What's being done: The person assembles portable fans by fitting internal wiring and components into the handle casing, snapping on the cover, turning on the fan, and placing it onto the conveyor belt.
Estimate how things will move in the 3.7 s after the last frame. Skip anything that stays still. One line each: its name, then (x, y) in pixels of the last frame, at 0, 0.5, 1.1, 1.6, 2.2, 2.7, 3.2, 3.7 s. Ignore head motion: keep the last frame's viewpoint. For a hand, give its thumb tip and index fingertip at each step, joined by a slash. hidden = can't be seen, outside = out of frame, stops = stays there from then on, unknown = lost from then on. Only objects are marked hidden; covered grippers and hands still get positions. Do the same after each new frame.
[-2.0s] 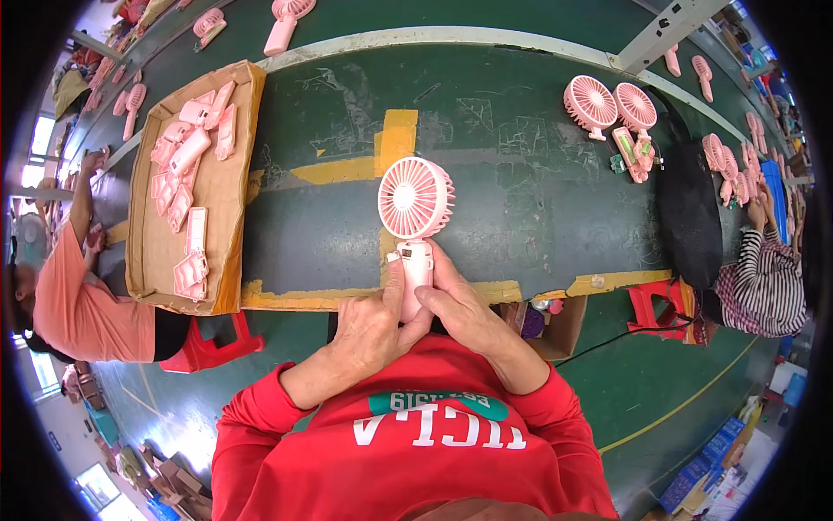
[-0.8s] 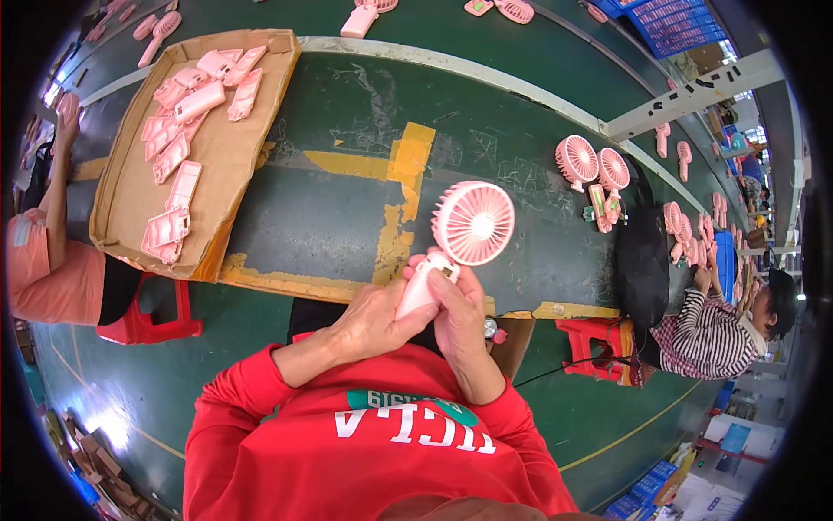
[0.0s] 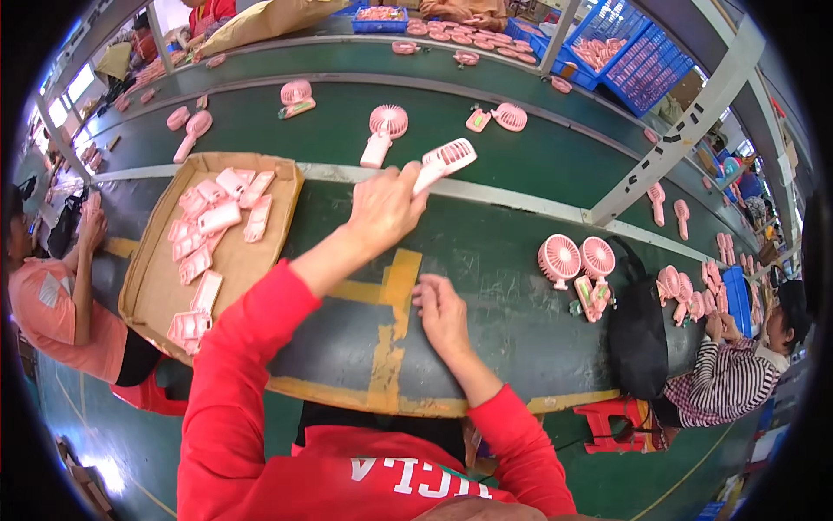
assembled pink handheld fan: (440, 164) (455, 135) stops
pink fan with open handle: (297, 98) (297, 98) (320, 116) (409, 252) (416, 314) (409, 309) (400, 331) (390, 322)
left hand: (422, 191)/(418, 172) (363, 113)/(352, 93) (331, 134)/(330, 128) (399, 293)/(401, 281) (410, 295)/(430, 271) (383, 313)/(394, 274) (374, 318)/(373, 299) (354, 291)/(359, 281)
right hand: (425, 288)/(423, 279) (419, 310)/(415, 302) (419, 307)/(415, 300) (442, 301)/(446, 285) (427, 349)/(429, 324) (403, 366)/(425, 332) (463, 331)/(476, 321) (399, 327)/(418, 292)

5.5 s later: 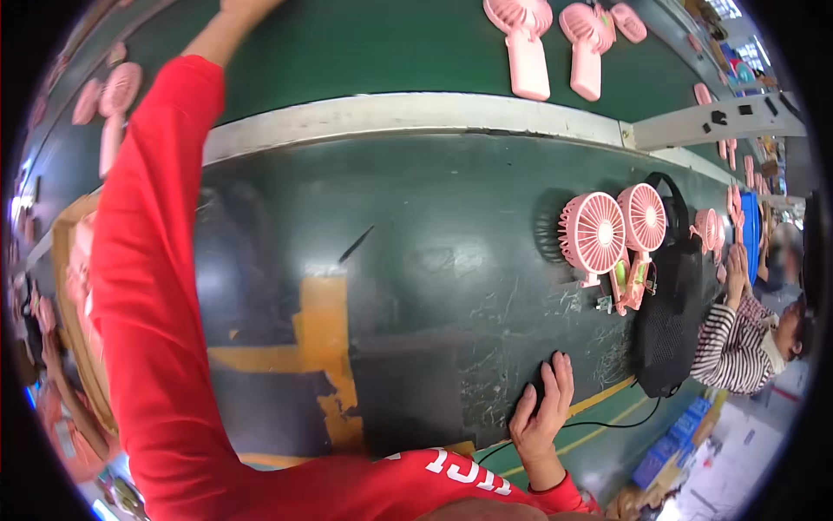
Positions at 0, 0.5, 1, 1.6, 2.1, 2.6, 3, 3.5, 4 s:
left hand: outside (272, 31)/outside (292, 446)/(292, 438) (301, 393)/(289, 375) (348, 378)/(345, 355) (311, 420)/(317, 416) (310, 446)/(316, 436) (283, 414)/(287, 407) (280, 387)/(281, 383)
right hand: (536, 387)/(546, 365) (527, 368)/(540, 352) (501, 426)/(496, 414) (447, 363)/(444, 351) (419, 382)/(418, 371) unknown

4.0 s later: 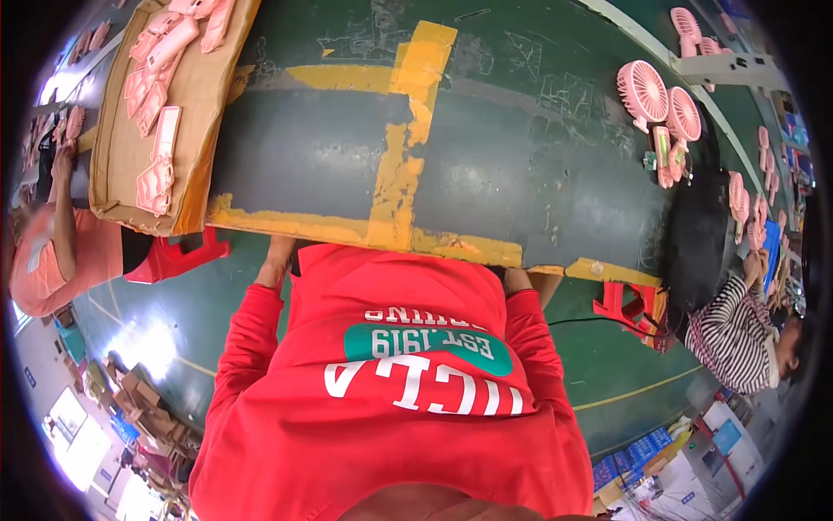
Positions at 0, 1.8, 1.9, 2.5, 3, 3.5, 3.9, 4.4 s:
pink fan with open handle: outside outside outside outside outside outside hidden (338, 18)
left hand: (290, 227)/(293, 225) (222, 54)/(205, 30) (238, 38)/(222, 13) outside outside outside outside outside
right hand: (486, 248)/(488, 241) (532, 144)/(524, 120) (534, 116)/(530, 92) (218, 121)/(215, 108) outside outside (598, 6)/outside (497, 126)/(433, 126)

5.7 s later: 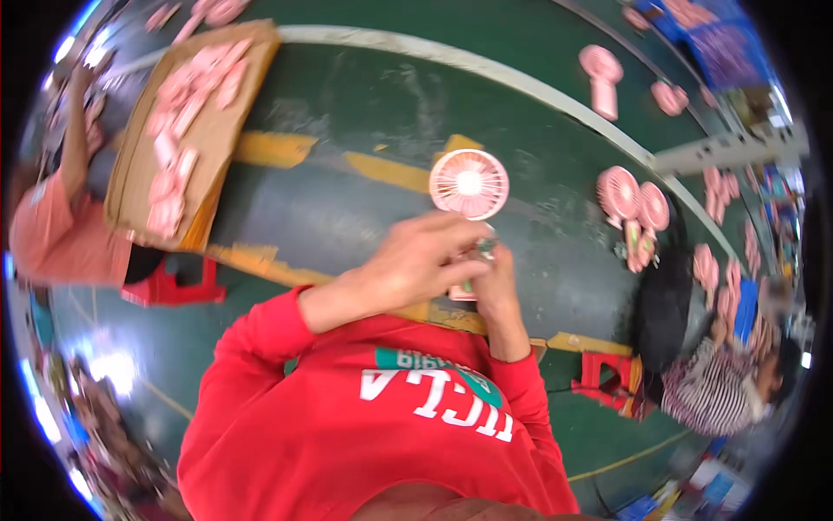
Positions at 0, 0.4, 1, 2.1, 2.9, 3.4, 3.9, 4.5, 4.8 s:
pink fan with open handle: (467, 211) (458, 209) (502, 202) (506, 199) (496, 198) (495, 206) (482, 194) (473, 216) (479, 197)
left hand: (472, 262)/(481, 237) (467, 245)/(471, 229) (444, 236)/(443, 231) (444, 244)/(465, 230) (447, 252)/(467, 233) (434, 260)/(453, 247) (442, 261)/(444, 251) (236, 96)/(230, 90) (222, 76)/(225, 66)
right hand: (466, 244)/(458, 233) (477, 237)/(467, 228) (490, 227)/(456, 230) (466, 246)/(453, 228) (463, 247)/(452, 230) (474, 230)/(455, 233) (465, 232)/(449, 228) (484, 234)/(466, 230) (473, 229)/(457, 224)

